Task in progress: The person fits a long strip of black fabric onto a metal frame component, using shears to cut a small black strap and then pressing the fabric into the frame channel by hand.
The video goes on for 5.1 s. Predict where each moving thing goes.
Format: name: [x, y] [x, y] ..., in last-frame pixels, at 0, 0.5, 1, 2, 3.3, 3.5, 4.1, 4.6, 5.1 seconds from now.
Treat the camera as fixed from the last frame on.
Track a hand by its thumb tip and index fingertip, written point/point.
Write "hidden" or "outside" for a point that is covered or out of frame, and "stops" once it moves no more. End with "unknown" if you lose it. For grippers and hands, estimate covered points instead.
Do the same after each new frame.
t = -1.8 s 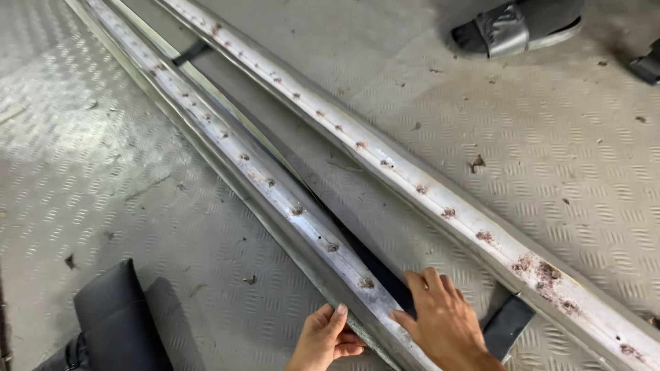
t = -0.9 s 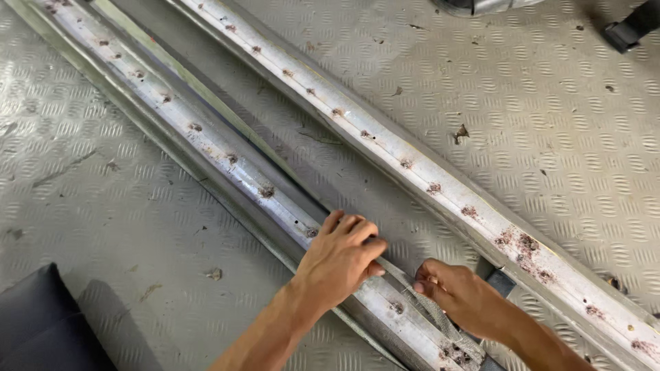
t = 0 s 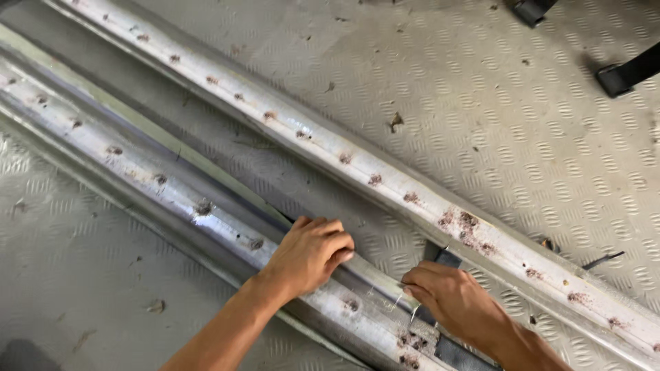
long black fabric strip: [258, 204] [292, 216] [293, 205] [301, 201] [321, 193] [324, 194] [332, 220] [332, 219] [342, 226]
left hand: [351, 256]/[346, 255] [332, 315]/[309, 319] [362, 325]/[354, 368] [370, 325]/[360, 356] [413, 329]/[398, 335] [417, 348]/[397, 320] outside outside/[459, 368] outside
right hand: [409, 289]/[408, 287] [447, 322]/[442, 307] [364, 292]/[371, 247] [400, 263]/[408, 254] [434, 267]/[436, 261] [449, 277]/[448, 271] [469, 317]/[467, 306] [478, 323]/[475, 314] [485, 331]/[482, 321]

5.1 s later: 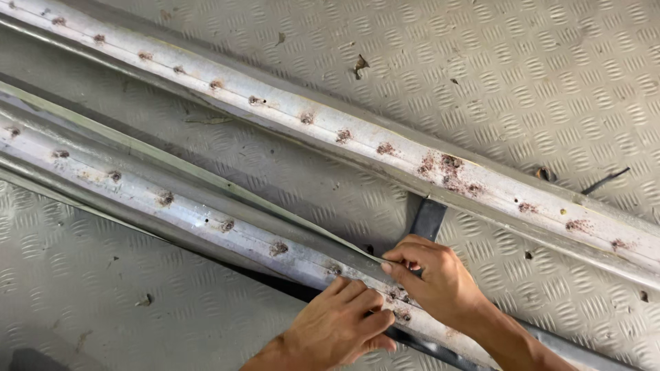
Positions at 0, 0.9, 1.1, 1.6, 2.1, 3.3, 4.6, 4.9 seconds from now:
long black fabric strip: [237, 194] [245, 198] [249, 197] [253, 201] [259, 203] [274, 222] [290, 223] [307, 233]
left hand: [389, 349]/[382, 322] [415, 343]/[405, 333] [423, 341]/[412, 321] [451, 370]/[438, 357] [455, 354]/[441, 338] [382, 293]/[386, 262] [372, 284]/[382, 268] [376, 296]/[385, 275]
right hand: [386, 267]/[387, 259] [396, 271]/[396, 261] [401, 270]/[400, 262] [413, 277]/[413, 268] [416, 281]/[415, 274] [428, 300]/[426, 291] [414, 300]/[408, 284] [463, 282]/[459, 268]

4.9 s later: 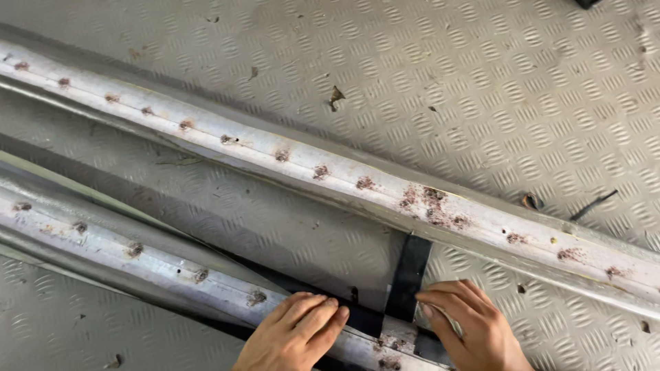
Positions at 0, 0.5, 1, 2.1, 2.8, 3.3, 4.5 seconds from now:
long black fabric strip: [258, 270] [264, 273] [242, 283] [150, 258] [44, 279] [54, 264] [66, 276]
left hand: [331, 337]/[341, 312] [349, 346]/[354, 319] [285, 337]/[284, 328] [162, 356]/outside [121, 364]/outside [128, 341]/[132, 366] outside
right hand: [427, 314]/[422, 299] [404, 346]/[386, 316] [356, 336]/[369, 319] [321, 363]/[320, 352] [164, 306]/[171, 295] [172, 300]/[172, 289] [156, 303]/[170, 297]

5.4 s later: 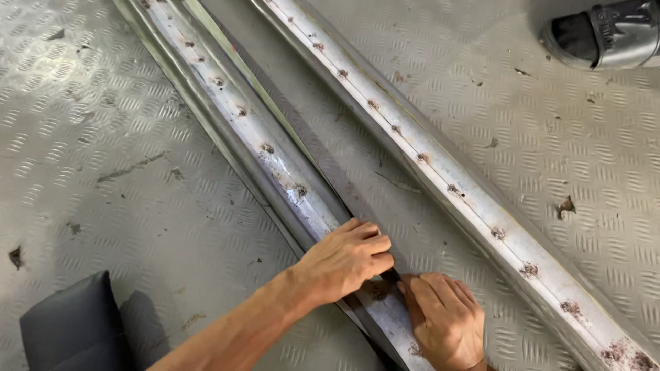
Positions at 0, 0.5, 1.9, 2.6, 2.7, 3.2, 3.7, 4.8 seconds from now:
long black fabric strip: [335, 196] [343, 226] [376, 253] [370, 244] [369, 248] [377, 255] [387, 262] [390, 261]
left hand: [374, 267]/[373, 268] [358, 296]/[373, 274] [441, 351]/[461, 346] [441, 354]/[451, 347] [432, 356]/[441, 354] outside/[454, 366] outside outside
right hand: [407, 288]/[410, 282] [411, 351]/[401, 317] [466, 369]/[478, 360] outside outside outside outside outside

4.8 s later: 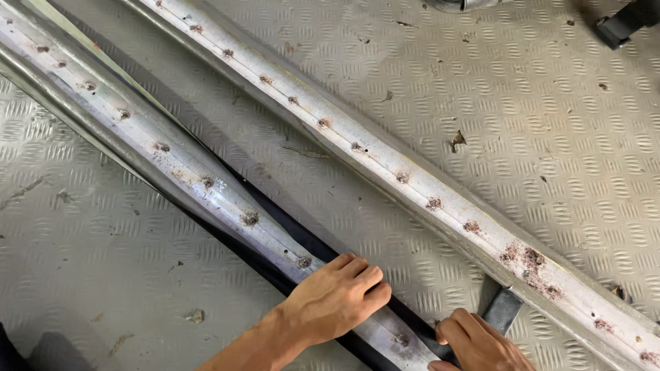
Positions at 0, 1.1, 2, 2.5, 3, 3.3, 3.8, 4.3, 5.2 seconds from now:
long black fabric strip: [278, 216] [288, 220] [289, 216] [293, 220] [291, 221] [291, 225] [293, 226] [294, 226] [264, 210]
left hand: [371, 299]/[376, 292] [399, 294]/[396, 291] [394, 298]/[398, 290] [373, 332]/[392, 303] [422, 303]/[402, 295] [421, 320]/[391, 303] [419, 329]/[392, 307] [393, 321]/[395, 288] [188, 209]/[157, 195]
right hand: [432, 364]/[442, 337] [433, 329]/[438, 320] [423, 318]/[430, 312] [441, 306]/[442, 303] [423, 336]/[419, 300] [436, 327]/[440, 328] [453, 350]/[450, 331] [446, 362]/[446, 321] [326, 308]/[315, 258]

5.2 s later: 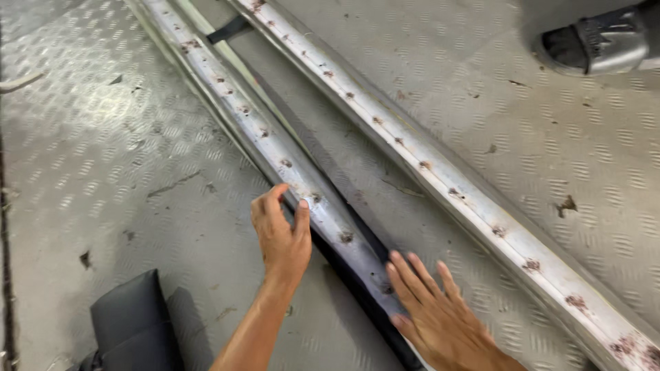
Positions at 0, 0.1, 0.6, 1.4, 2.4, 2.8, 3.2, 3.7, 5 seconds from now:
long black fabric strip: [356, 222] [356, 222] [287, 140] [185, 30] [315, 134] [315, 134] [315, 134] [315, 134] [233, 64]
left hand: [304, 204]/[285, 188] [276, 212]/[258, 201] [272, 163]/[259, 162] [247, 139]/[207, 122] [310, 164]/[296, 133] [299, 163]/[301, 138] [50, 35]/[66, 30] [41, 8]/[46, 16] [215, 29]/[213, 36]
right hand: [396, 321]/[394, 272] [417, 340]/[415, 300] [336, 210]/[348, 192] [235, 137]/[245, 138] [499, 310]/[501, 311] [504, 303]/[503, 306] [513, 193]/[509, 205] outside outside

